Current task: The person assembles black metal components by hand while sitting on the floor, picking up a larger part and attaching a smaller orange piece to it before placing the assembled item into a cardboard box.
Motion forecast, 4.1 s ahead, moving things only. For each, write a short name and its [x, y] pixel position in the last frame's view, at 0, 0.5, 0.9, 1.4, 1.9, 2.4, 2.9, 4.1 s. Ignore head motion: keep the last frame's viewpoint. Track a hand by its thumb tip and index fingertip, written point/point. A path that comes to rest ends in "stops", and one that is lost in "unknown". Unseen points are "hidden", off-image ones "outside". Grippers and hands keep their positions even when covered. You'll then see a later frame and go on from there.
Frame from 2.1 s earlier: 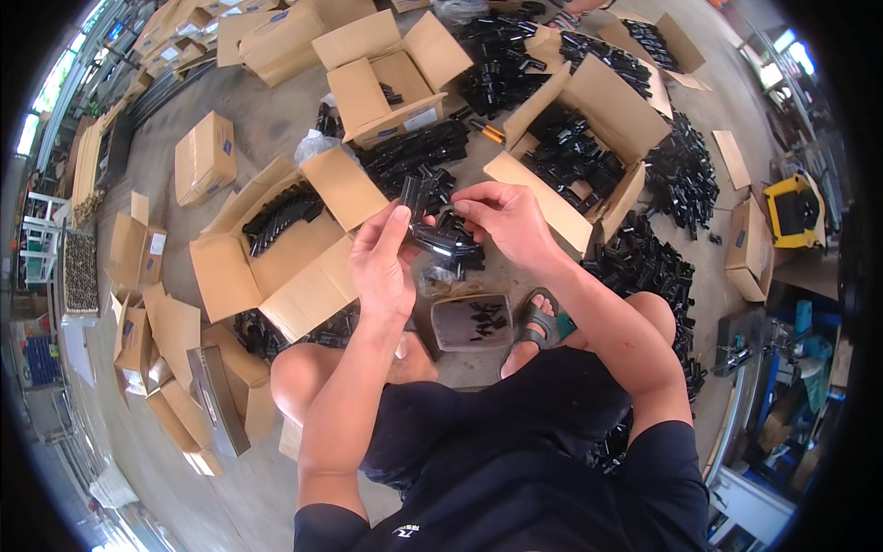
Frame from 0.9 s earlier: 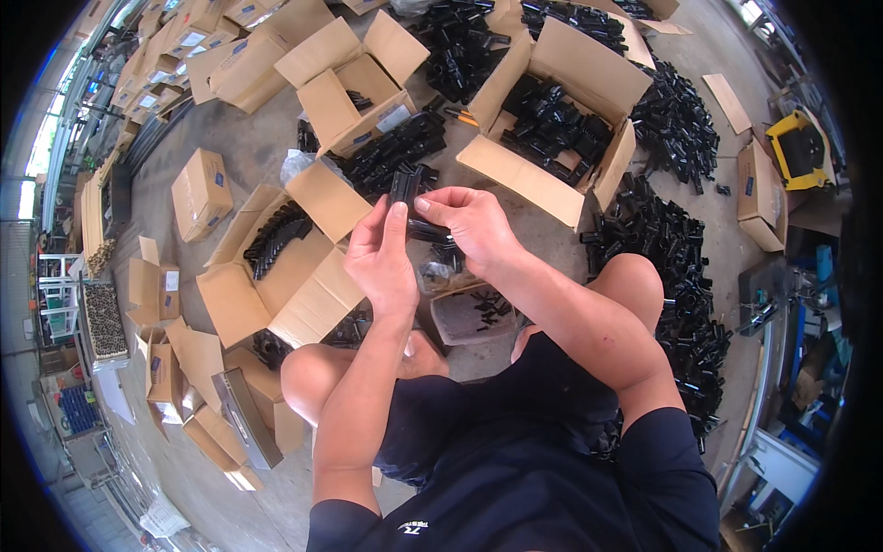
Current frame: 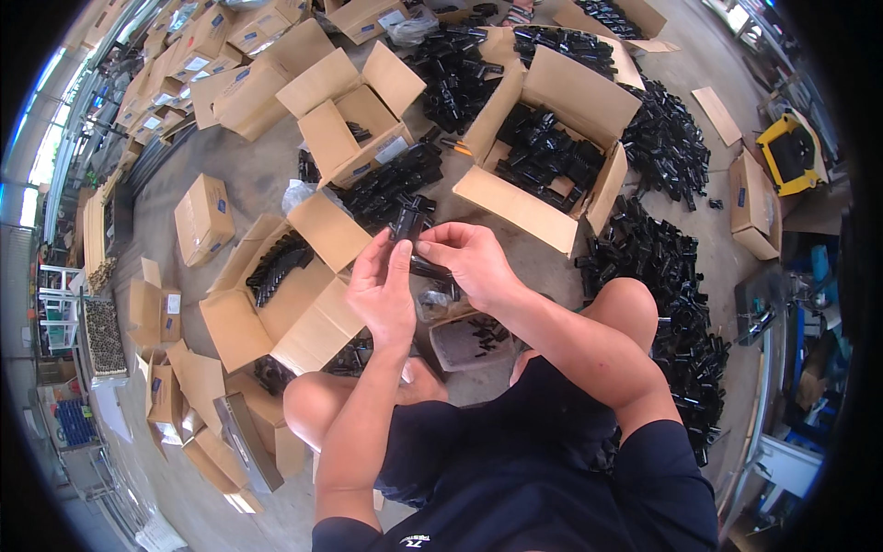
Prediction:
left hand: [404, 246]/[389, 230] [402, 248]/[391, 237] [403, 246]/[394, 236] [399, 250]/[390, 240] [403, 251]/[395, 241] [411, 249]/[403, 240] [410, 250]/[404, 241] [402, 249]/[396, 238]
right hand: [420, 245]/[420, 241] [423, 244]/[422, 241] [426, 242]/[426, 246] [422, 252]/[429, 253] stops

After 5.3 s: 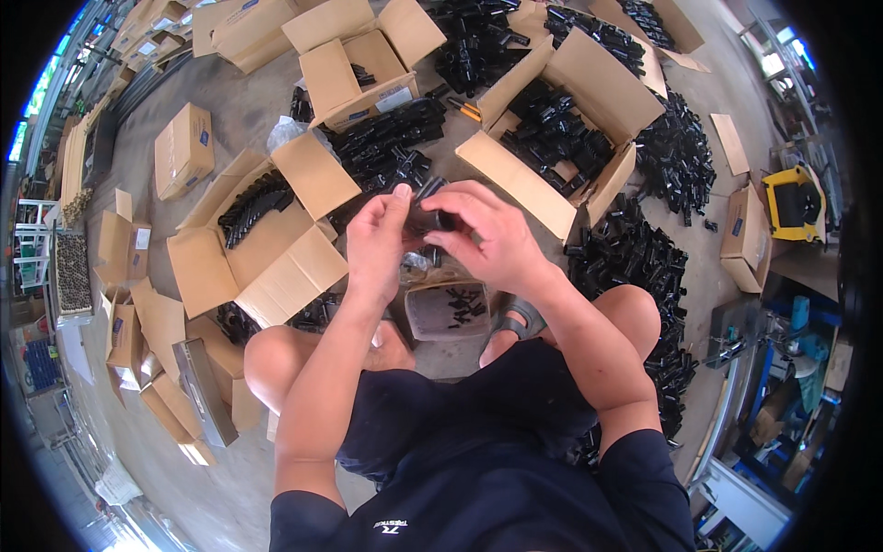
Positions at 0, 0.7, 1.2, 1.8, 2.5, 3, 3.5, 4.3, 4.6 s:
black metal elbow joint: [428, 211] [442, 215] [452, 215] [442, 211] [383, 219] [379, 217] [396, 220] [422, 216] [420, 216]
left hand: [405, 192]/[415, 200] [438, 228]/[438, 200] [447, 241]/[442, 205] [447, 233]/[443, 204] [394, 230]/[371, 204] [390, 231]/[368, 206] [402, 230]/[382, 206] [426, 234]/[411, 203] [425, 235]/[411, 207]
right hand: [443, 235]/[433, 205] [448, 224]/[445, 173] [458, 223]/[452, 187] [453, 214]/[446, 182] [450, 322]/[450, 320] [448, 328]/[447, 321] [450, 240]/[444, 231] [441, 222]/[434, 211] [439, 229]/[423, 219]

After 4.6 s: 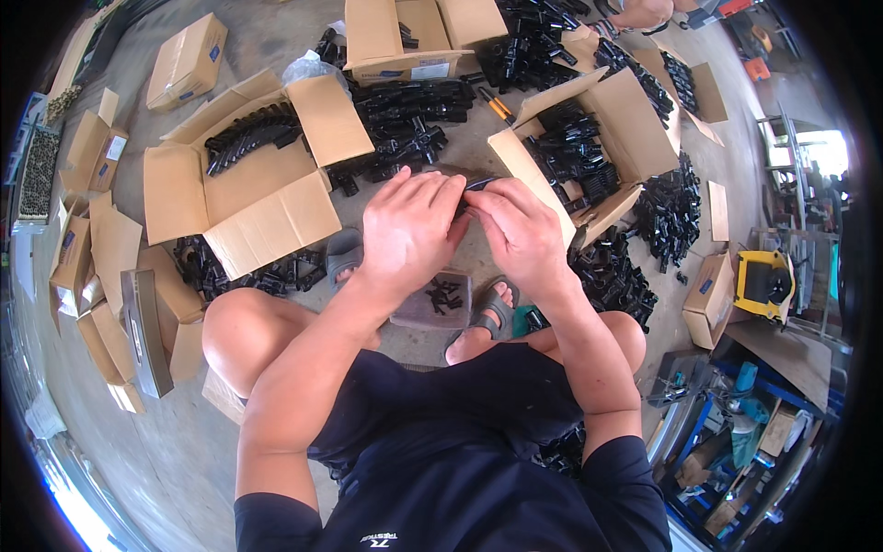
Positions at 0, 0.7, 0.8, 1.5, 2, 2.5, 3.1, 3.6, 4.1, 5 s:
black metal elbow joint: [468, 192] [460, 193] [461, 195] [480, 202] [419, 168] [379, 151] [405, 146] [468, 162] [483, 163] [473, 158]
left hand: [462, 212]/[463, 180] [463, 212]/[450, 179] [467, 215]/[460, 187] [469, 208]/[464, 183] [386, 155]/[387, 144] [344, 141]/[347, 134] [367, 134]/[371, 133] [449, 152]/[444, 144] [476, 157]/[465, 147] [469, 160]/[457, 150]
right hand: [483, 211]/[474, 196] [496, 197]/[500, 154] [493, 205]/[484, 167] [485, 193]/[482, 171] [422, 219]/[421, 219] [393, 249]/[396, 248] [415, 208]/[414, 206] [506, 167]/[500, 158] [498, 166]/[491, 167] [486, 172]/[481, 173]

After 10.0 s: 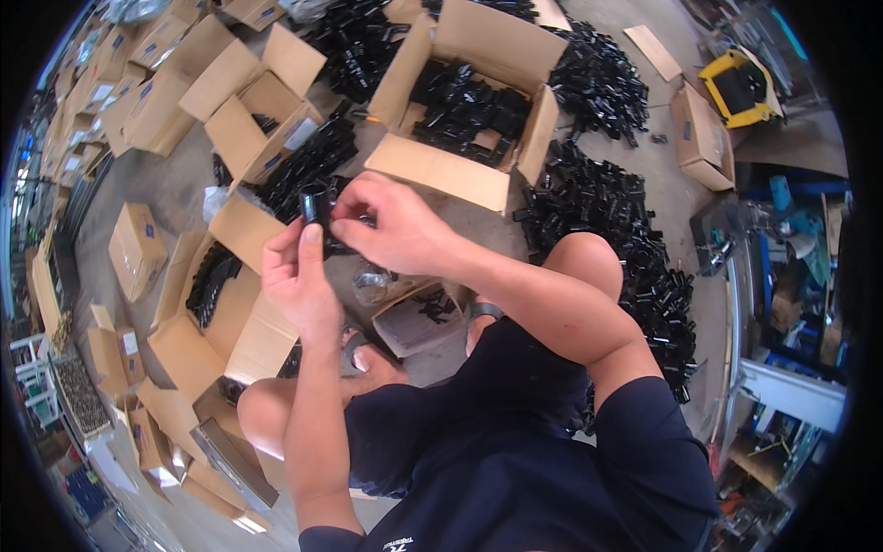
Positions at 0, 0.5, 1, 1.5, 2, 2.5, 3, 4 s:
black metal elbow joint: [319, 218] [311, 218] [338, 202] hidden hidden hidden hidden hidden
black metal elbow half-shell: hidden hidden hidden hidden hidden hidden [249, 257] [122, 330]
left hand: [312, 231]/[301, 222] [301, 230]/[295, 222] [327, 226]/[316, 206] [378, 232]/[377, 222] [368, 244]/[364, 231] [216, 269]/[220, 272] [263, 259]/[259, 257] [107, 313]/[120, 298]
right hand: [341, 224]/[348, 222] [333, 233]/[336, 217] [477, 230]/[477, 228] [415, 284]/[425, 268] [396, 284]/[397, 268] [391, 322]/[382, 296] [403, 326]/[396, 302] [393, 260]/[398, 239]

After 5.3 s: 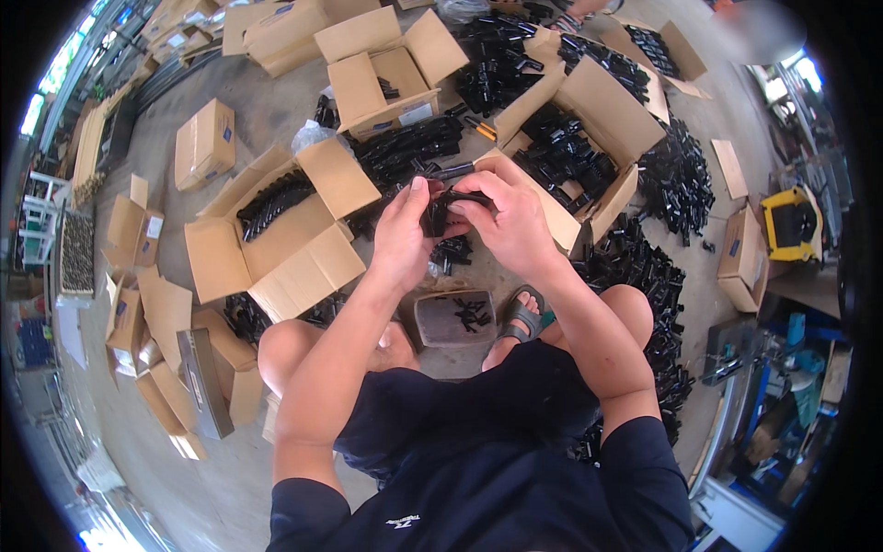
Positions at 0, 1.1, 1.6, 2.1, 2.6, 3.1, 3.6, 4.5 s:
black metal elbow half-shell: [441, 177] [475, 179] [480, 189] [470, 194] [428, 179] [485, 214] [462, 158] [471, 197]
black metal elbow half-shell: [453, 207] [478, 186] [481, 195] [472, 199] [430, 183] [489, 214] [466, 159] [473, 200]
left hand: [425, 179]/[449, 187] [455, 184]/[461, 171] [468, 202]/[466, 180] [465, 209]/[461, 182] [434, 200]/[418, 170] [483, 246]/[467, 224] [459, 186]/[441, 158] [467, 215]/[459, 184]
right hand: [464, 205]/[468, 190] [482, 187]/[486, 152] [484, 198]/[482, 167] [499, 187]/[481, 163] [454, 314]/[457, 312] [440, 315]/[440, 312] [474, 215]/[471, 209] [492, 201]/[483, 188]

